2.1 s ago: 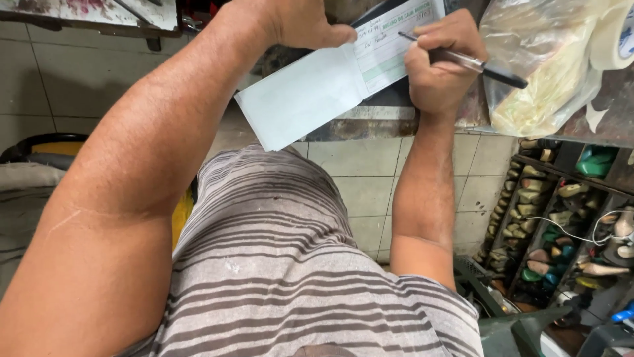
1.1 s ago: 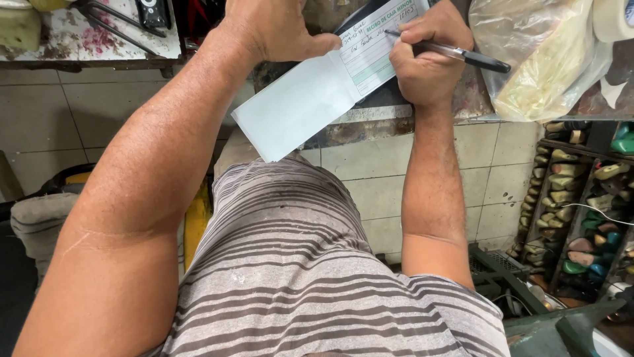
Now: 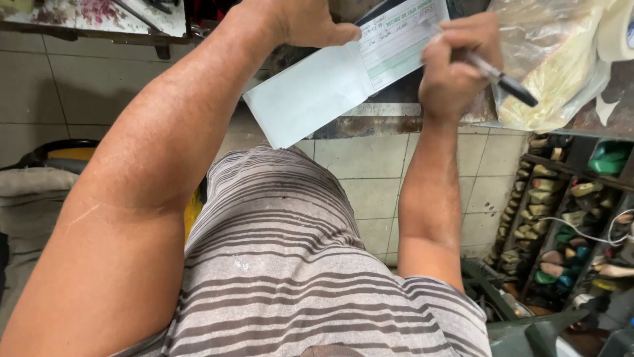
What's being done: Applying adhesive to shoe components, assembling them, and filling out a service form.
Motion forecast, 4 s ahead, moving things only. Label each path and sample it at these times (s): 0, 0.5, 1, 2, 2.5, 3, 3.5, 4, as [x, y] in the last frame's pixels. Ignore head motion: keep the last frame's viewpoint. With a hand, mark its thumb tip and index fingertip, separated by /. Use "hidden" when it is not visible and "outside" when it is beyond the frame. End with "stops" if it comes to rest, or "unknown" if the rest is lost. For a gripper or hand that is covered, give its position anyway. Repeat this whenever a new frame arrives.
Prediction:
black and clear ballpoint pen: [484, 66] [426, 82] [459, 73] [462, 67] [457, 77] stops
right hand: [433, 41]/[438, 47] [390, 64]/[393, 65] [414, 53]/[417, 58] [415, 46]/[422, 52] [417, 52]/[420, 62] stops

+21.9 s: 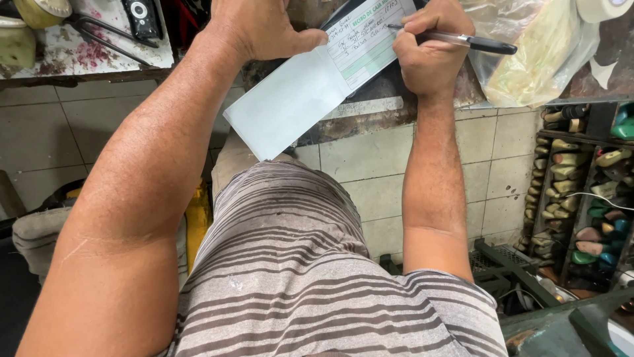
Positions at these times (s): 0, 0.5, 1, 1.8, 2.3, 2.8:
black and clear ballpoint pen: [452, 38] [457, 38] [457, 36] [461, 33] [467, 29] [482, 58]
left hand: [323, 35]/[284, 20] [322, 36]/[280, 23] [323, 38]/[296, 5] [320, 37]/[296, 2] stops
right hand: [408, 34]/[410, 35] [410, 32]/[416, 31] [411, 29]/[418, 29] [414, 25]/[421, 27] [416, 24]/[424, 26] [442, 48]/[459, 47]

